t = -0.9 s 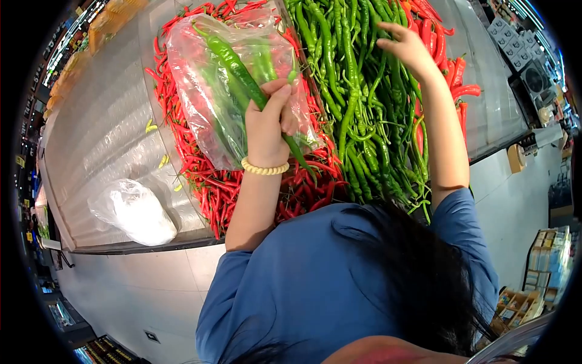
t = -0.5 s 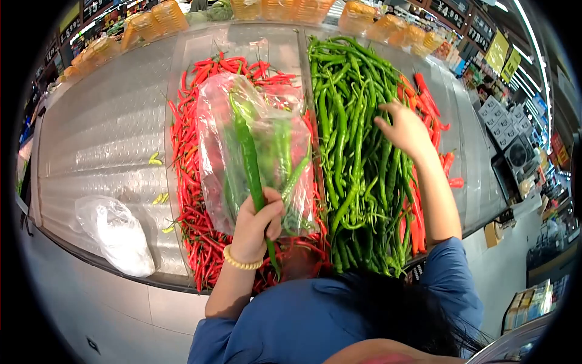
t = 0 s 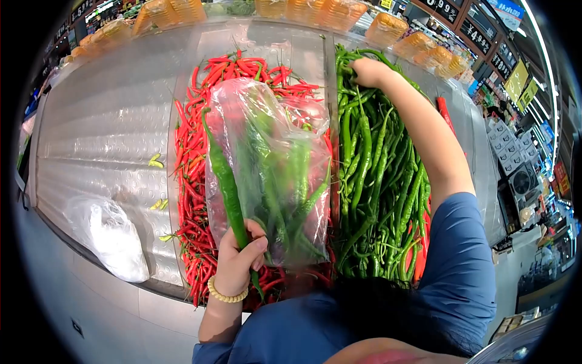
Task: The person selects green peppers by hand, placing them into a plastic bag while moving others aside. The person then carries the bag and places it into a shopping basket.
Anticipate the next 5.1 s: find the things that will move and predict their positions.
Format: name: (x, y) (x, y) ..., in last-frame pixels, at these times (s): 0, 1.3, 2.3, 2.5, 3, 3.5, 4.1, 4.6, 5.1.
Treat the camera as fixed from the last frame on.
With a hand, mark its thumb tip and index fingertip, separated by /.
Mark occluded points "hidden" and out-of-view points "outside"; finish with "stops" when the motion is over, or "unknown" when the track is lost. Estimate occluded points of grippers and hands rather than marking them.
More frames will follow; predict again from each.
clear plastic bag of green peppers: (271, 177) (271, 177) (271, 177) (271, 177) (270, 185) (270, 192) (276, 194) (279, 192) (276, 197)
long green pepper: (230, 196) (385, 221) (369, 230) (376, 239) hidden hidden hidden hidden hidden
handful of green peppers: hidden (550, 280) (383, 204) (376, 208) (343, 138) (316, 91) (295, 76) (314, 96) hidden
left hand: (263, 240)/(259, 234) (385, 144)/(430, 166) (377, 249)/(359, 232) (370, 260)/(360, 231) unknown

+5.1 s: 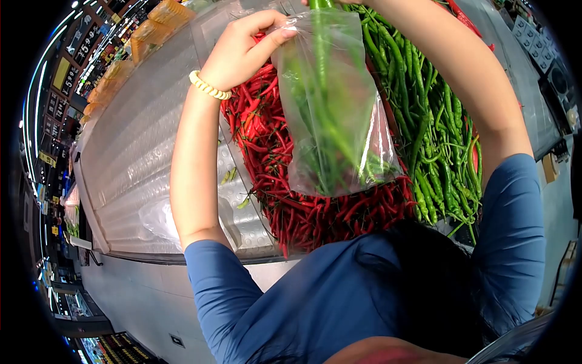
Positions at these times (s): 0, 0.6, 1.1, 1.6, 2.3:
clear plastic bag of green peppers: (330, 117) (329, 125) (444, 194) (511, 252) (486, 271)

